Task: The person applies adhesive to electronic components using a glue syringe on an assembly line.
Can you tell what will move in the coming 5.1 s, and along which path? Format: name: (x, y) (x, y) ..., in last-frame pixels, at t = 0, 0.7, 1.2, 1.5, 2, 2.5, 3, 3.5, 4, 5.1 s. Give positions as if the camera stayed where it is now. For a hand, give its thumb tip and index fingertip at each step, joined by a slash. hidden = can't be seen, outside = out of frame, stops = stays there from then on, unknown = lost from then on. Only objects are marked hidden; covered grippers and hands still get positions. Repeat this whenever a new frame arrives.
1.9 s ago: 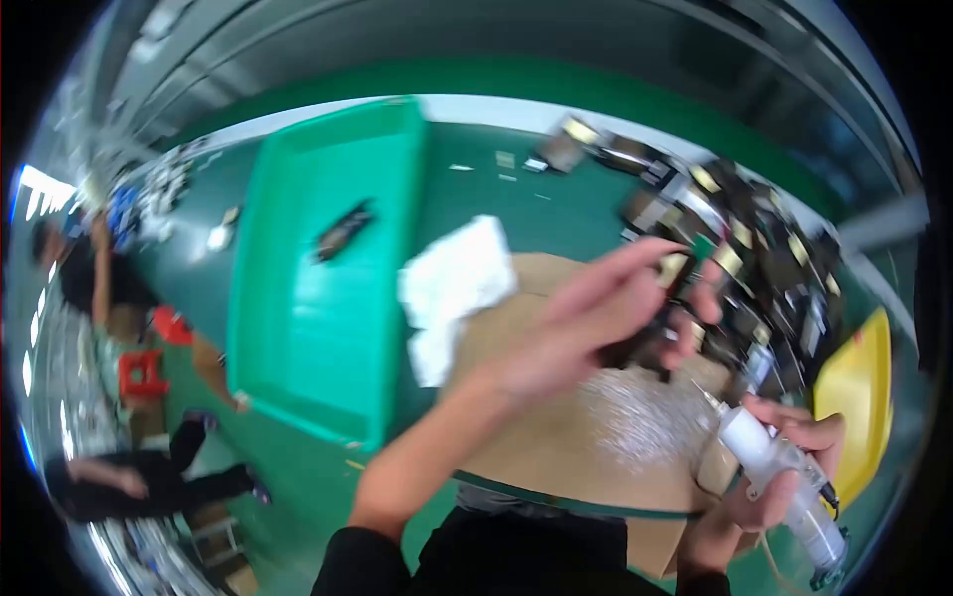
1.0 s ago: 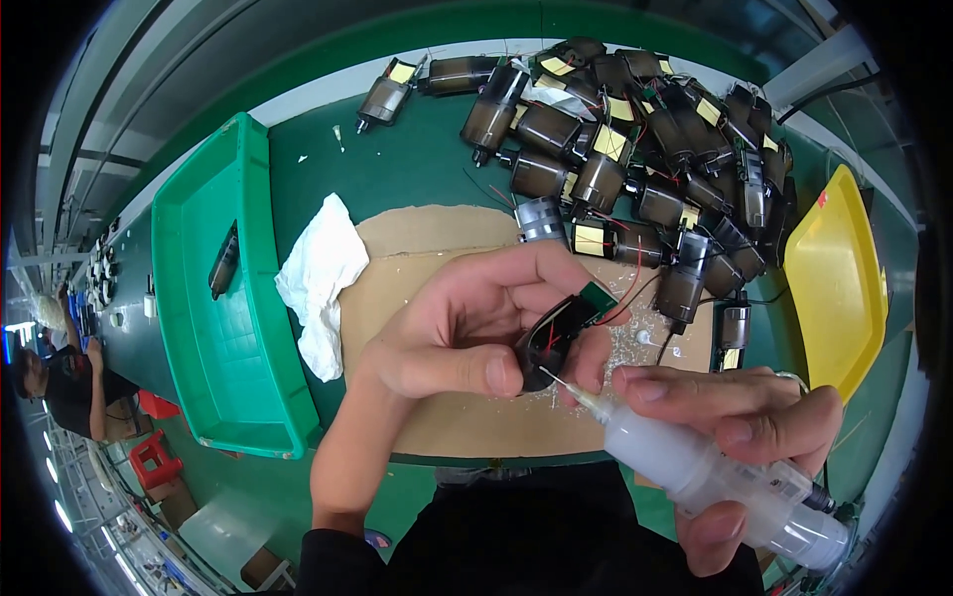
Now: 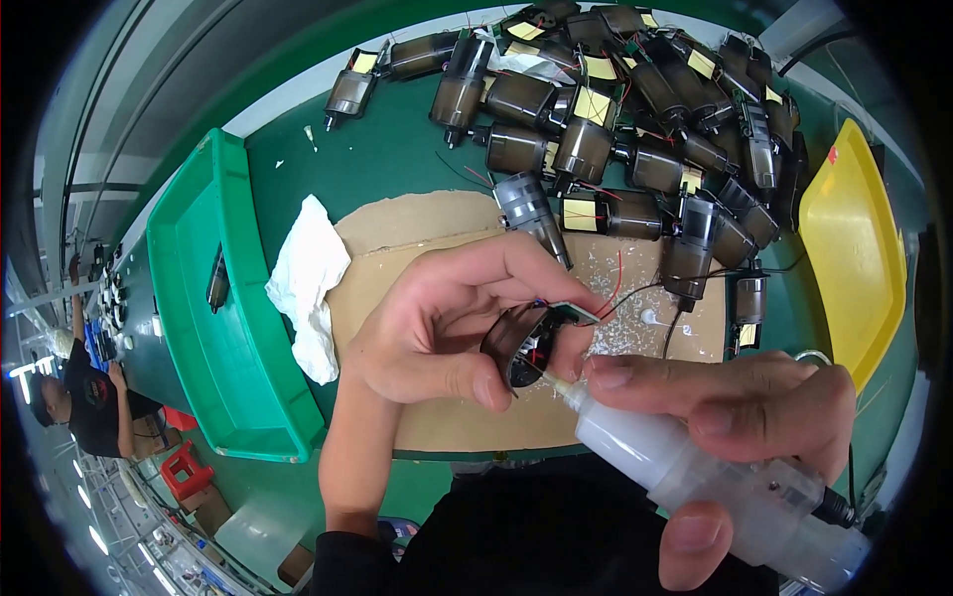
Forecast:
glue syringe: (715, 489) (715, 483) (722, 485) (717, 489) (722, 483) (703, 360) (699, 362) (711, 352) (715, 414) (802, 409)
dark plastic electronic component: (529, 340) (525, 340) (530, 341) (528, 344) (559, 321) (250, 264) (210, 257) stops
dark plastic electronic component: (523, 98) (523, 98) (523, 98) (523, 98) (523, 98) (523, 98) (504, 80) (486, 62) (486, 63) (377, 138)
left hand: (482, 437)/(575, 294) (479, 439)/(574, 293) (511, 418)/(548, 293) (514, 442)/(557, 303) (504, 418)/(588, 277) (243, 315)/(211, 277) (545, 154)/(523, 81) (554, 123)/(549, 81) (508, 92)/(472, 61) (303, 129)/(387, 94)
right hand: (639, 512)/(725, 418) (639, 513)/(658, 444) (652, 514)/(733, 424) (651, 511)/(727, 429) (724, 527)/(772, 381) (637, 339)/(651, 324) (626, 337)/(643, 329) (641, 328)/(657, 321) (608, 407)/(631, 379) (787, 346)/(767, 248)

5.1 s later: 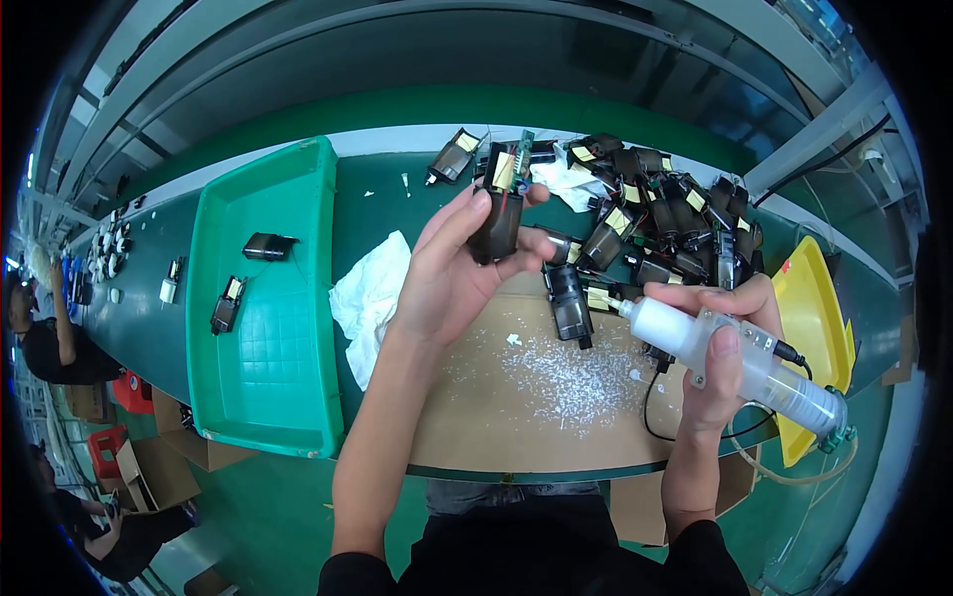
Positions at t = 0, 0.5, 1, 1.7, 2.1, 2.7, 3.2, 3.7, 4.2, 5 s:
glue syringe: (737, 365) (732, 366) (738, 372) (645, 360) (755, 410) (715, 401) (716, 402) (713, 422) (710, 421) (708, 431)
dark plastic electronic component: (499, 209) (487, 223) (498, 212) (508, 216) (544, 269) (562, 316) (574, 321) (563, 335) (559, 341) (555, 349)
left hand: (474, 184)/(521, 184) (484, 206)/(519, 203) (466, 184)/(521, 176) (479, 189)/(527, 171) (516, 245)/(570, 222) (539, 330)/(604, 281) (550, 350)/(603, 273) (544, 385)/(609, 297) (544, 392)/(612, 307) (538, 400)/(617, 316)
right hand: (721, 324)/(714, 299) (716, 331)/(714, 301) (723, 337)/(718, 311) (566, 356)/(583, 343) (779, 386)/(763, 337) (711, 375)/(715, 338) (714, 367)/(715, 338) (660, 421)/(710, 357) (649, 431)/(704, 363) (650, 446)/(709, 376)

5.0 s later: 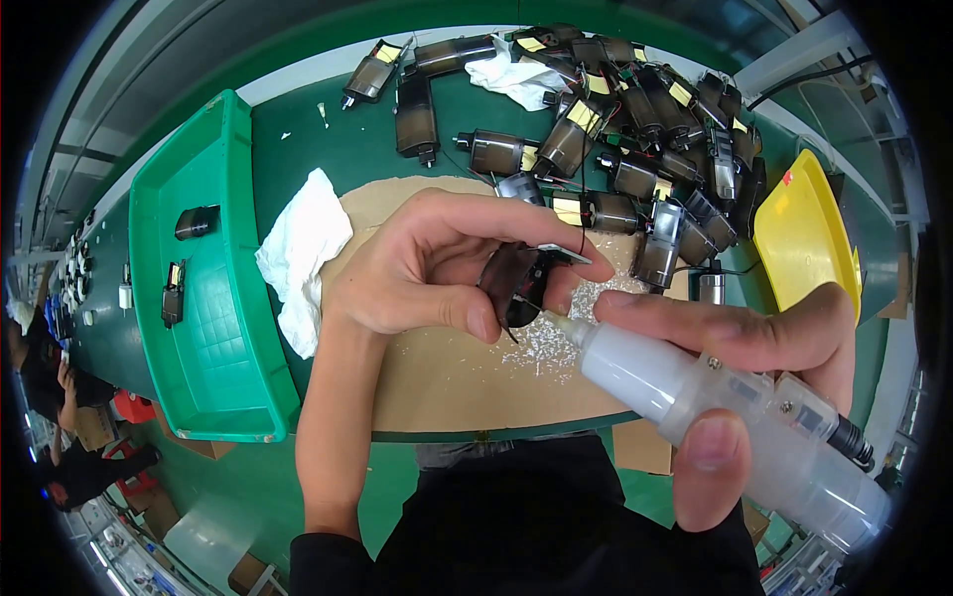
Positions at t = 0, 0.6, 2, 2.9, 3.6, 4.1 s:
glue syringe: (733, 429) (726, 421) (637, 383) (649, 362) (796, 372) (684, 344)
dark plastic electronic component: (517, 280) (545, 262) (169, 239) stops
dark plastic electronic component: (520, 189) hidden hidden (484, 111) (387, 133) (393, 162)
left hand: (475, 369)/(585, 235) (504, 346)/(584, 223) (568, 208)/(547, 178) (504, 162)/(472, 108) (300, 130)/(374, 100) (330, 126)/(398, 94)
right hand: (641, 447)/(736, 336) (746, 409)/(743, 312) (569, 381)/(574, 356) (586, 371)/(586, 343) (732, 387)/(762, 270) (589, 332)/(617, 300)

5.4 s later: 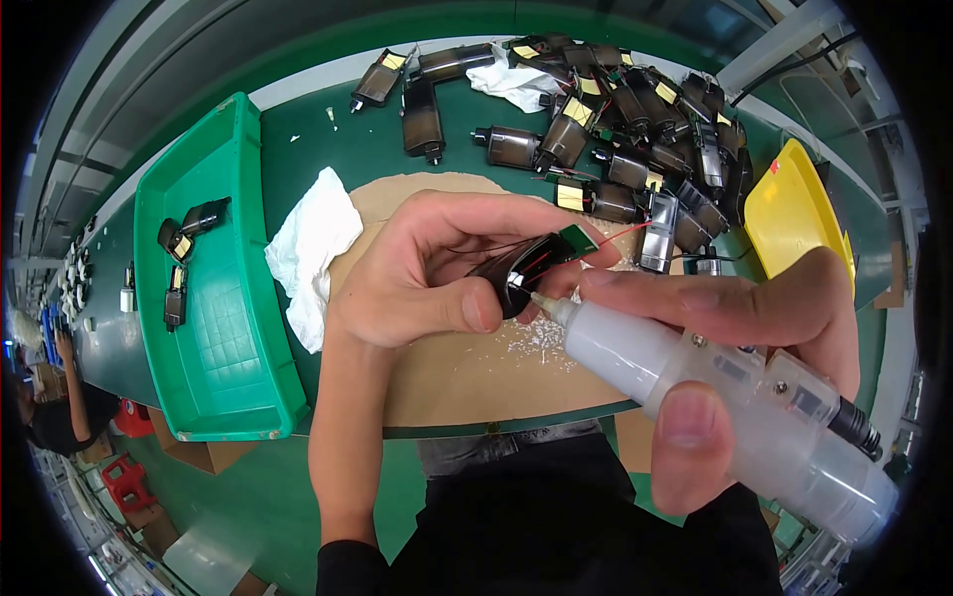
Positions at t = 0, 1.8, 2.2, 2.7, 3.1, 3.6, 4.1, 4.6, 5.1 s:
glue syringe: (725, 414) (715, 407) (724, 428) (679, 368) (724, 382) (784, 366) (791, 369) (760, 388) (754, 402)
dark plastic electronic component: (521, 271) (520, 281) (523, 271) (193, 280) (176, 264) stops
dark plastic electronic component: (511, 148) (511, 148) (511, 148) (511, 148) (510, 169) (508, 208) (542, 249) (567, 258) (580, 268)
left hand: (496, 330)/(574, 213) (484, 335)/(578, 234) (500, 335)/(578, 230) (223, 259)/(184, 201) (508, 168)/(531, 116) (523, 158)/(535, 112) (500, 177)/(585, 156) (529, 287)/(592, 218) (557, 310)/(590, 244)
right hand: (600, 419)/(702, 315) (648, 434)/(737, 284) (726, 419)/(745, 309) (617, 349)/(628, 335) (655, 359)/(672, 341) (713, 328)/(735, 293) (826, 346)/(779, 274) (722, 357)/(738, 284) (670, 382)/(735, 309)

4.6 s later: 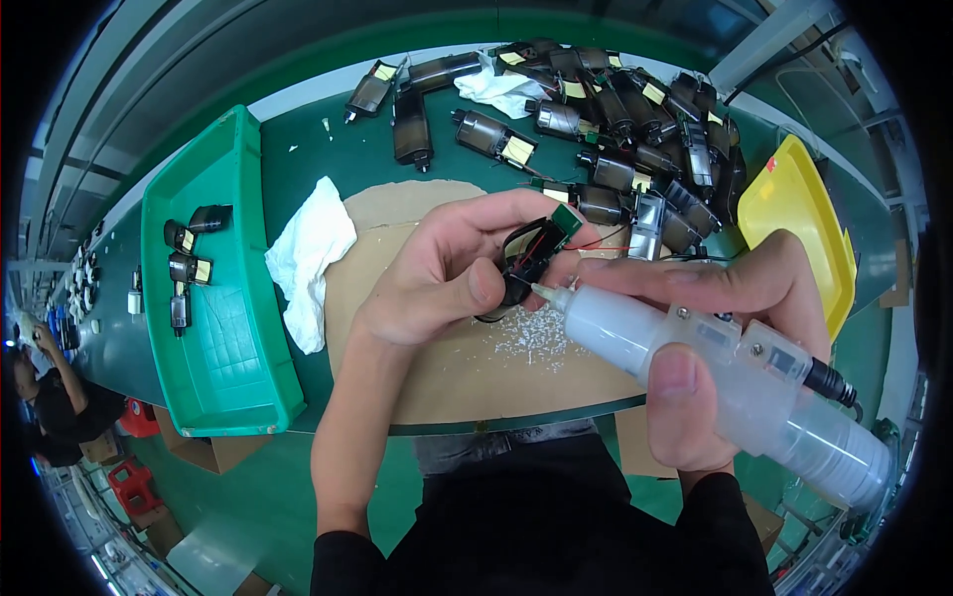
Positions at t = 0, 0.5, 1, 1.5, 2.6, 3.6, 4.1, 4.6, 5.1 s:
glue syringe: (722, 387) (719, 402) (715, 399) (714, 404) (703, 372) (781, 360) (740, 386) (729, 403) (728, 407)
dark plastic electronic component: (529, 259) (538, 268) (534, 277) (534, 284) (346, 225) (196, 328) stops
dark plastic electronic component: (410, 127) (410, 127) (410, 127) (410, 127) (410, 127) (485, 172) (539, 261) (546, 273) (546, 279)
left hand: (482, 287)/(567, 220) (504, 308)/(566, 245) (507, 317)/(561, 251) (500, 329)/(560, 258) (369, 244)/(345, 167) (421, 107)/(523, 106) (485, 273)/(563, 230) (512, 288)/(570, 247) (500, 309)/(569, 256)
right hand: (670, 354)/(703, 282) (627, 380)/(702, 307) (613, 418)/(686, 322) (614, 408)/(692, 303) (646, 351)/(660, 318) (751, 317)/(752, 267) (721, 366)/(744, 293) (679, 405)/(740, 302) (684, 418)/(744, 304)

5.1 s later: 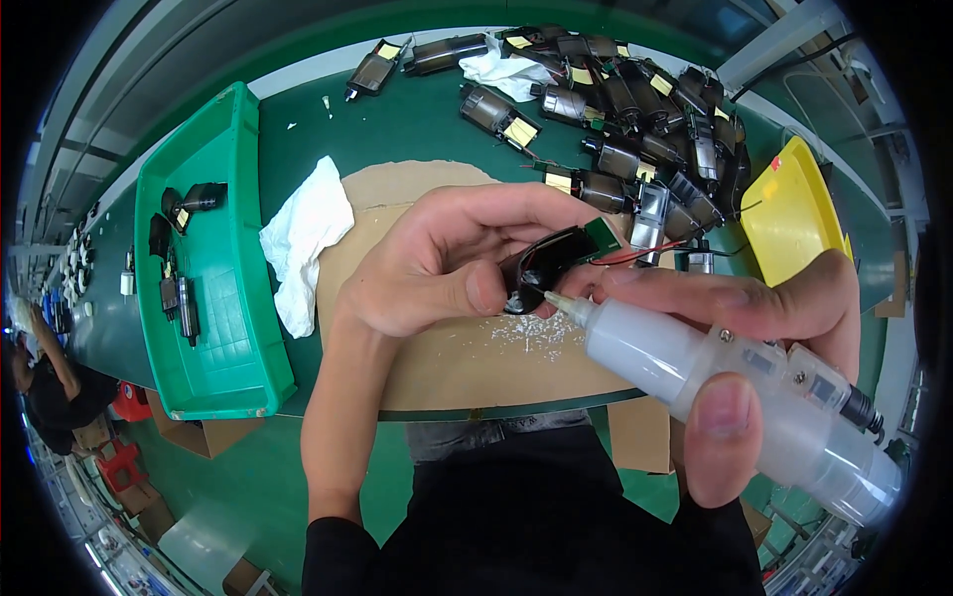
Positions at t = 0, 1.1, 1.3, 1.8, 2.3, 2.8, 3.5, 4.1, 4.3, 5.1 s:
glue syringe: (740, 402) (736, 418) (737, 411) (722, 363) (709, 358) (774, 363) (741, 397) (730, 407) (732, 408) (715, 434)
dark plastic electronic component: (546, 264) (552, 274) (553, 271) (268, 179) (186, 210) stops
dark plastic electronic component: (374, 69) (374, 69) (374, 69) (374, 69) (389, 54) (496, 170) (530, 269) (521, 275) (526, 274) (528, 280)
left hand: (499, 290)/(572, 239) (487, 311)/(577, 249) (492, 308)/(577, 247) (286, 178)/(282, 121) (384, 65)/(367, 52) (487, 130)/(524, 95) (472, 285)/(552, 211) (467, 300)/(572, 215) (490, 312)/(575, 221) (488, 300)/(559, 234)
right hand: (696, 412)/(757, 294) (703, 429)/(764, 295) (721, 412)/(767, 293) (657, 332)/(672, 305) (632, 330)/(649, 314) (712, 311)/(724, 275) (715, 368)/(746, 276) (705, 383)/(746, 274) (694, 404)/(742, 276) (687, 437)/(734, 278)

